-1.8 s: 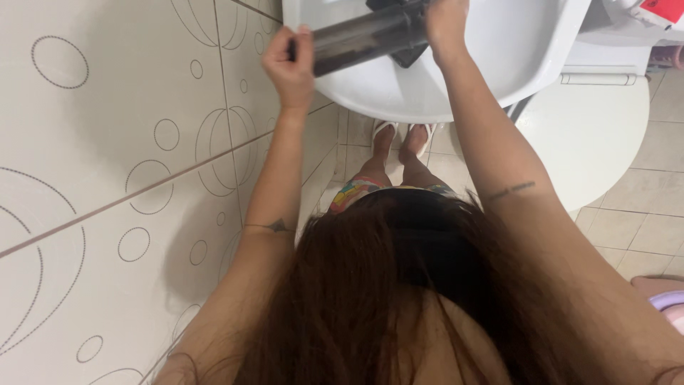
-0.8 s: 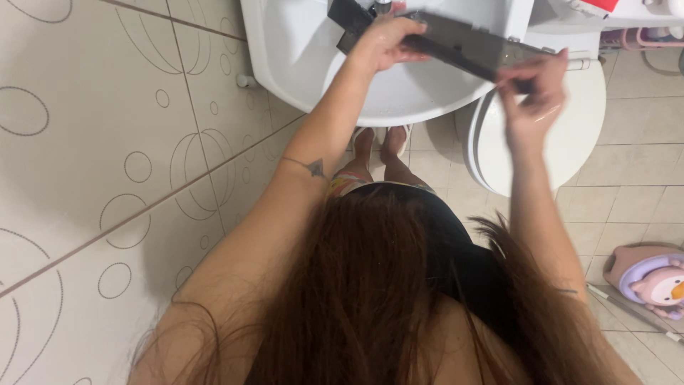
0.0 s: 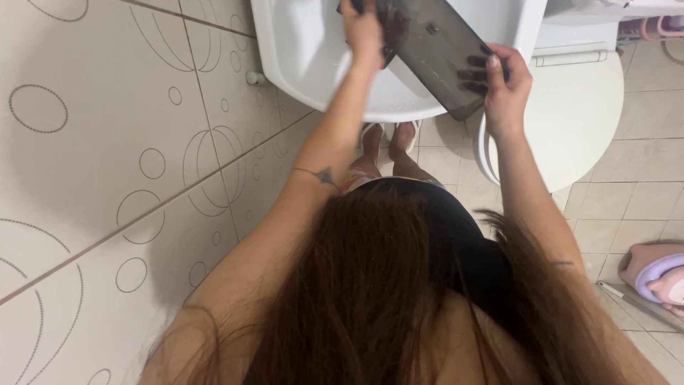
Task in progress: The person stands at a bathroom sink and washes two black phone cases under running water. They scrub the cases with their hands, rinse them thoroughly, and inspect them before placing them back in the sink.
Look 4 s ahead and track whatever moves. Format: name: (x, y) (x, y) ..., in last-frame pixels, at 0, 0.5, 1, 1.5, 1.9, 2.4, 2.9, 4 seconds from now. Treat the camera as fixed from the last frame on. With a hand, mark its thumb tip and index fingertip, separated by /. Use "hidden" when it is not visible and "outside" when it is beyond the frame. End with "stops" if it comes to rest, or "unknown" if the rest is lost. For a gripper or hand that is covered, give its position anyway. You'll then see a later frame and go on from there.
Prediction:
large smoky translucent plastic tray: (436, 48) (353, 28) (321, 36) (356, 30) (476, 14) (379, 36) (354, 19) (469, 19)
left hand: outside outside (238, 18)/(250, 15) (269, 17)/(281, 9) outside outside (266, 9)/outside (382, 27)/(366, 12)
right hand: (493, 56)/(486, 49) (410, 7)/outside (391, 17)/(384, 5) outside outside (458, 35)/(451, 31) outside (543, 21)/outside

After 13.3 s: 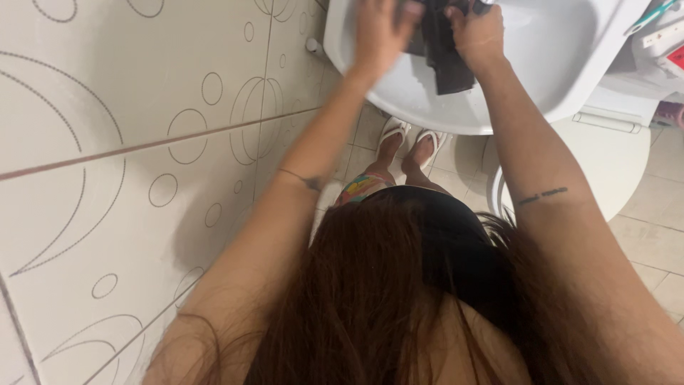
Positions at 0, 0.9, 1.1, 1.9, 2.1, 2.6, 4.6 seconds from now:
small black plastic case pieces: (451, 45) (461, 50) (473, 54) (467, 48) (466, 49) (458, 47) (459, 64)
right hand: (450, 13)/(462, 4) (482, 45)/(480, 31) (486, 44)/(481, 32) (468, 41)/(467, 35) (460, 37)/(467, 31) (450, 50)/(460, 40) (470, 51)/(486, 32)

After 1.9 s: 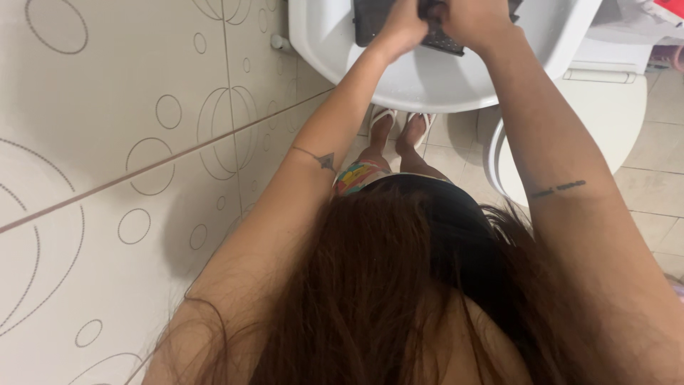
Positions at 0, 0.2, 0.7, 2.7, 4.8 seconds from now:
small black plastic case pieces: (440, 24) (439, 24) (430, 23) (432, 44) (418, 31)
left hand: (422, 19)/(429, 3) (434, 17)/(443, 1) outside unknown
right hand: (440, 16)/(438, 9) (431, 12)/(439, 4) (421, 29)/(431, 16) (443, 29)/(457, 7) unknown

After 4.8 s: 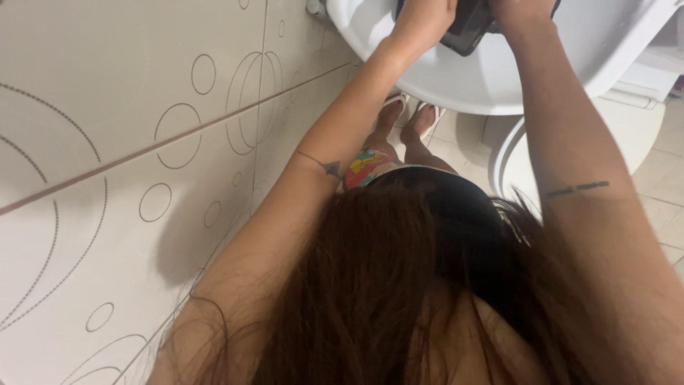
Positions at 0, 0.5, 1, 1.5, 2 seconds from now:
small black plastic case pieces: (468, 21) (472, 18) (475, 14) (480, 13) (483, 12)

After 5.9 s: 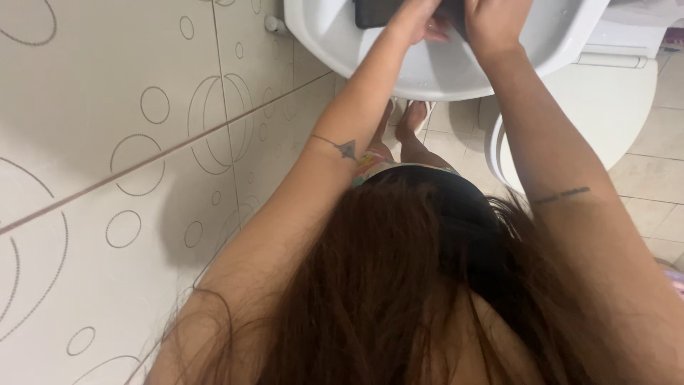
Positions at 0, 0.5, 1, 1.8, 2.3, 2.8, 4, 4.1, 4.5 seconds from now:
large smoky translucent plastic tray: (381, 11) (381, 11) (405, 9) (443, 6) outside outside outside outside outside
small black plastic case pieces: (453, 15) (438, 10) (432, 16) (517, 21) (590, 33) (619, 46) (625, 97) (624, 95) (627, 89)
left hand: outside/(446, 1) outside (398, 4)/outside outside unknown

